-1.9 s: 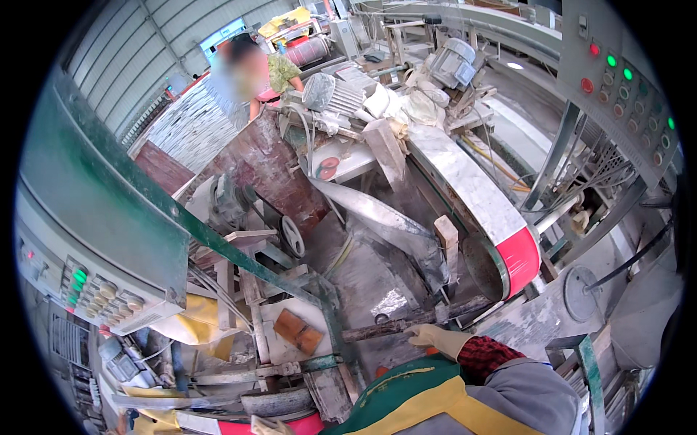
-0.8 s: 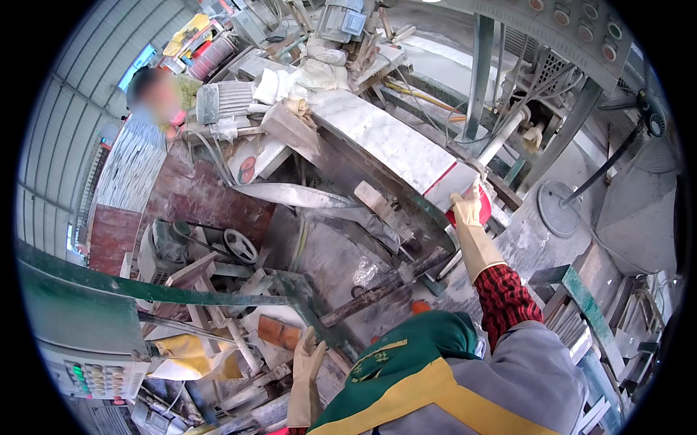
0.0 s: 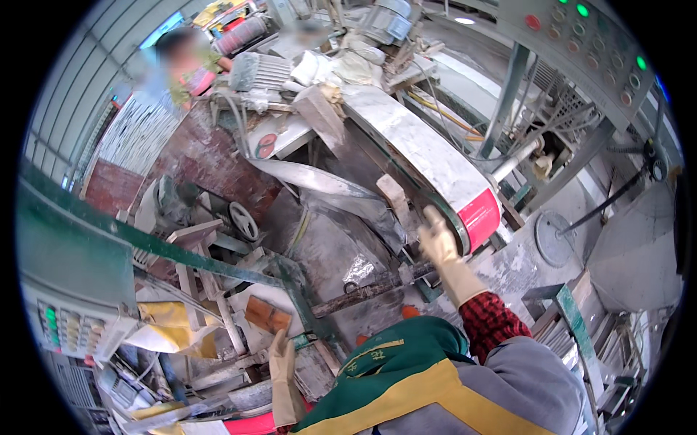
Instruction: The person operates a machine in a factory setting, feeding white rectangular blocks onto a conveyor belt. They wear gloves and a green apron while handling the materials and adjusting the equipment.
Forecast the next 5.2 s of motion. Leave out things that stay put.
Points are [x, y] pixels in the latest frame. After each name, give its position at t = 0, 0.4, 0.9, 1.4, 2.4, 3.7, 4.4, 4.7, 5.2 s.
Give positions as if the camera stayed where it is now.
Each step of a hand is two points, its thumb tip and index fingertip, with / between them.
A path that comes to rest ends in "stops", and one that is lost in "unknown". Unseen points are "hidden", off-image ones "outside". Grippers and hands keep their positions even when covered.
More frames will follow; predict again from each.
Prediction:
white marble tile: hidden [212, 427] [212, 427] [208, 428] [272, 380] [469, 195] [458, 183] stops
left hand: [292, 343]/[283, 331] [225, 388]/[207, 388] [217, 415]/[206, 423] [222, 414]/[214, 416] [287, 377]/[261, 369] [324, 326]/[315, 311] [222, 378]/[206, 376] [218, 415]/[206, 415] [213, 415]/[204, 424]
right hand: [419, 233]/[422, 218] [366, 304]/[356, 289] [380, 301]/[374, 289] [383, 308]/[376, 296] [358, 308]/[351, 298] [467, 209]/[488, 200] [373, 295]/[368, 283] [373, 300]/[364, 289] [381, 306]/[373, 297]

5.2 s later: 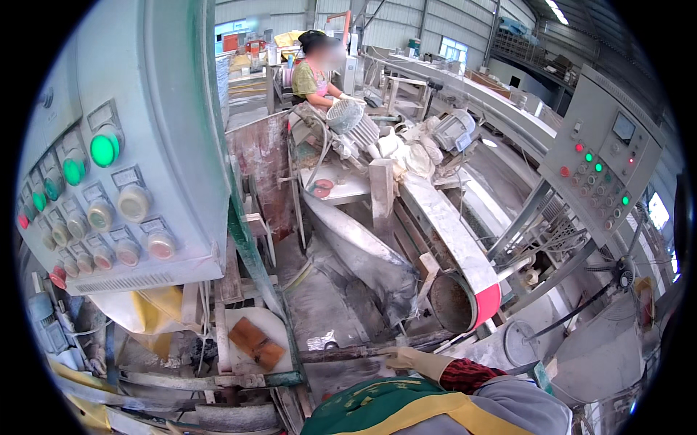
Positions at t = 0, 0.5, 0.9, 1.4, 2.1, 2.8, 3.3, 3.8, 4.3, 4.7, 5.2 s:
white marble tile: [133, 423] [133, 423] [133, 423] [195, 419] [331, 376] [512, 282] [513, 274] [500, 271] stops
left hand: [166, 422]/[150, 427] [173, 419]/[156, 423] [176, 422]/[159, 424] [179, 426]/[168, 427] [320, 390]/[314, 363] [372, 349]/[368, 330] [315, 372]/[304, 362] [238, 384]/[227, 375] [194, 423]/[181, 426] [201, 422]/[187, 424] [205, 425]/[194, 427]
right hand: [386, 362]/[378, 353] [385, 364]/[376, 356] [390, 369]/[382, 362] [397, 371]/[391, 365] [365, 357]/[356, 346] [478, 299]/[492, 293] [475, 292]/[489, 295] [461, 328]/[473, 321] [398, 355]/[393, 341] [404, 363]/[399, 351] [444, 366]/[444, 355]

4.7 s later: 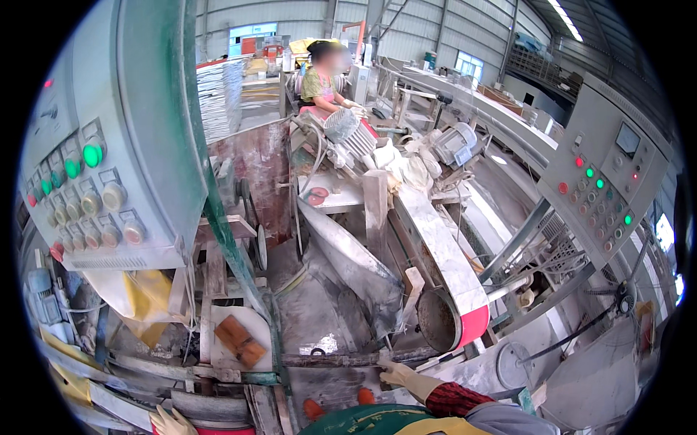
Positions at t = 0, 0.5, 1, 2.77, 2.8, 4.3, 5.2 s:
white marble tile: [133, 413] [133, 413] [133, 413] [133, 413] [133, 413] [133, 413] [157, 419]
left hand: [171, 407]/[158, 407] [174, 410]/[164, 410] [180, 412]/[171, 411] [193, 416]/[184, 416] [193, 416]/[184, 416] [212, 420]/[193, 418] [171, 414]/[152, 417]
right hand: [380, 376]/[376, 363] [424, 382]/[425, 372] [411, 384]/[409, 374] [401, 392]/[398, 381] [400, 392]/[398, 382] [395, 391]/[393, 385] [393, 390]/[389, 379]

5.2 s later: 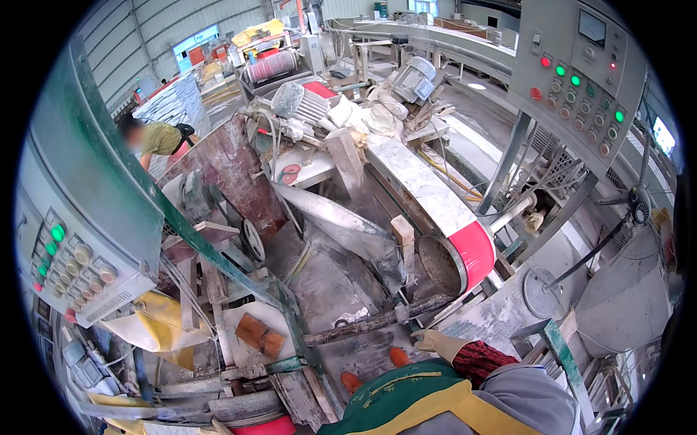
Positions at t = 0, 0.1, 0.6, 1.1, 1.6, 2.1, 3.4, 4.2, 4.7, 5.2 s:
white marble tile: [203, 431] [212, 428] [275, 405] [424, 277] [463, 234] [464, 231] [456, 222] stops
white marble tile: hidden hidden hidden hidden hidden hidden hidden [358, 286] [472, 240] [469, 237]
left hand: [214, 423]/[199, 431] [218, 426]/[202, 434] [277, 402]/[256, 392] [405, 342]/[403, 310] [296, 378]/[286, 367] [299, 370]/[290, 359] [205, 424]/[190, 425] [371, 318]/[368, 290] [326, 348]/[319, 330] [313, 361]/[304, 348]
right hand: [415, 346]/[410, 336] [412, 346]/[408, 335] [383, 343]/[376, 333] [421, 286]/[432, 264] [459, 240]/[475, 230] [463, 241]/[477, 238] [381, 322]/[375, 309] [357, 311]/[355, 291] [466, 249]/[482, 240] [465, 245]/[475, 241]

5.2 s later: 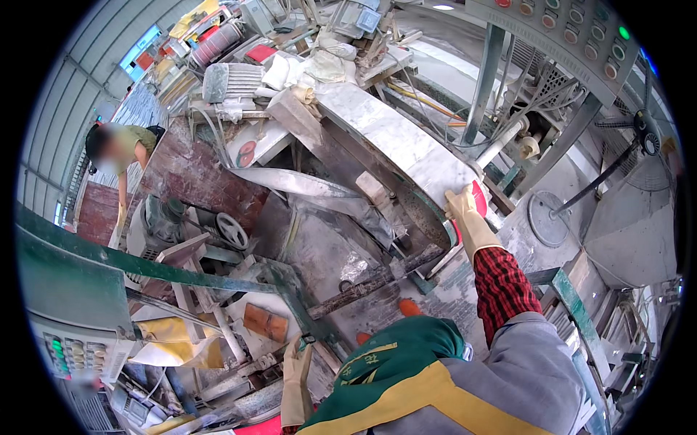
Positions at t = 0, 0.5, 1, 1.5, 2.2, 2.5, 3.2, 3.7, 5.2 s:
white marble tile: hidden hidden hidden hidden hidden [295, 318] [465, 199] [466, 190] [416, 198]
left hand: [310, 346]/[300, 334] [242, 373]/[237, 368] [231, 426]/[224, 432] [233, 421]/[218, 425] [251, 405]/[231, 407] [314, 327]/[294, 304] [301, 341]/[288, 326] [291, 356]/[281, 345] [243, 422]/[229, 426]
right hand: [449, 190]/[461, 182] [409, 260]/[418, 238] [411, 286]/[410, 275] [384, 302]/[380, 293] [392, 301]/[388, 288] [336, 303]/[330, 293] [457, 204]/[475, 184] [457, 200]/[475, 189] [396, 295]/[390, 279]

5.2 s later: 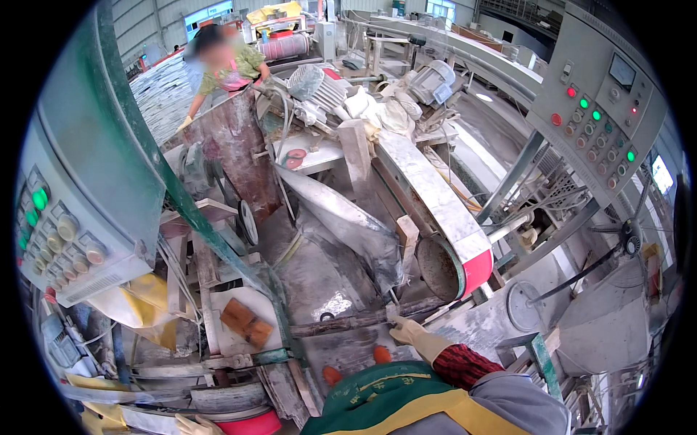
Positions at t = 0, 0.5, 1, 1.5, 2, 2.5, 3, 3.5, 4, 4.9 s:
left hand: [195, 415]/[178, 414] [197, 419]/[182, 412] [200, 414]/[191, 414] [204, 415]/[195, 414] [208, 414]/[199, 413] [213, 414]/[203, 414] [217, 416]/[204, 414] [222, 414]/[208, 413] [228, 413]/[212, 410] [239, 416]/[220, 414]
right hand: [391, 332]/[389, 317] [438, 346]/[439, 335] [411, 344]/[408, 331] [416, 345]/[415, 335] [415, 348]/[412, 336] [413, 348]/[409, 337] stops

